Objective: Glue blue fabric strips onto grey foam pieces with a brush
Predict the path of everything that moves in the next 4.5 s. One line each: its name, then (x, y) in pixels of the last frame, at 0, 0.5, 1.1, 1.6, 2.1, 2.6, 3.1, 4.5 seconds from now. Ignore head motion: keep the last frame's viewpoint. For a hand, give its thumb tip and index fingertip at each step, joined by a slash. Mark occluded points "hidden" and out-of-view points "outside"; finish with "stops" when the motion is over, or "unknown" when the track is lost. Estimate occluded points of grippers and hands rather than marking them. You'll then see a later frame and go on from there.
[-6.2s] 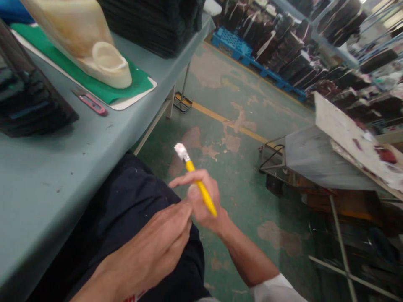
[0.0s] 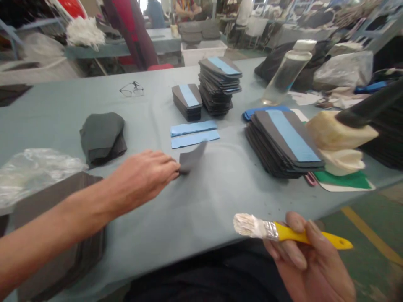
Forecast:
yellow-handled glue brush: (290, 233) (297, 240) (232, 230) (113, 212) (107, 214) (107, 223) (93, 232) (80, 187)
dark grey tapered piece: hidden (199, 191) (203, 197) (217, 201) stops
right hand: (301, 216)/(293, 234) (306, 224)/(291, 235) (239, 213)/(246, 232) (100, 200)/(119, 211) (99, 200)/(113, 212) (93, 207)/(116, 216) (81, 219)/(98, 234) (61, 182)/(88, 192)

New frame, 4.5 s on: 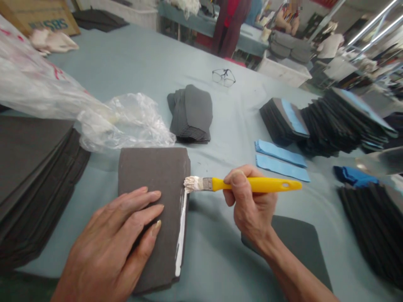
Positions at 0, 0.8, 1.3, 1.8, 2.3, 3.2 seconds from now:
yellow-handled glue brush: (241, 185) (234, 154) (251, 139) hidden (159, 276) (147, 158)
left hand: (148, 226)/(163, 213) (155, 230)/(164, 211) (154, 236)/(168, 211) (208, 292)/(196, 245) (209, 284)/(202, 241) (200, 268)/(199, 240)
right hand: (234, 170)/(227, 188) (233, 134)/(225, 155) (243, 109)/(232, 137) unknown

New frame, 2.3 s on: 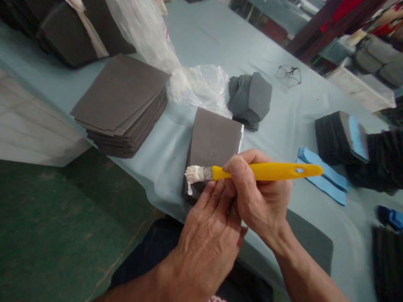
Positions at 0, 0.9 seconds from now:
yellow-handled glue brush: (252, 172) (235, 110)
left hand: (243, 217)/(247, 189) (231, 210)/(237, 191)
right hand: (225, 153)/(226, 174) (222, 93)/(220, 116)

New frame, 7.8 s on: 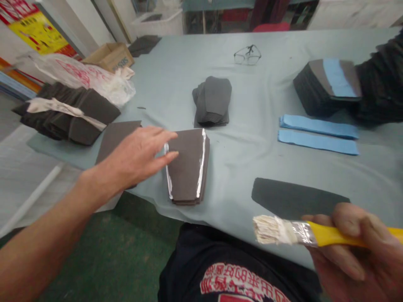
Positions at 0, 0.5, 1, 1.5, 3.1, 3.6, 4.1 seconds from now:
yellow-handled glue brush: (331, 235) (359, 285) (343, 268) (347, 268) hidden outside outside
brown-grey foam piece: (186, 164) (183, 158) (184, 159) (184, 152) hidden (298, 240) (303, 223)
left hand: (175, 155)/(175, 138) (196, 201)/(195, 177) (193, 203)/(193, 179) (184, 188)/(192, 179) unknown
right hand: (351, 209)/(347, 236) (379, 263)/(361, 281) (359, 250)/(351, 269) (356, 247)/(342, 263) outside outside (366, 238)/(396, 255)

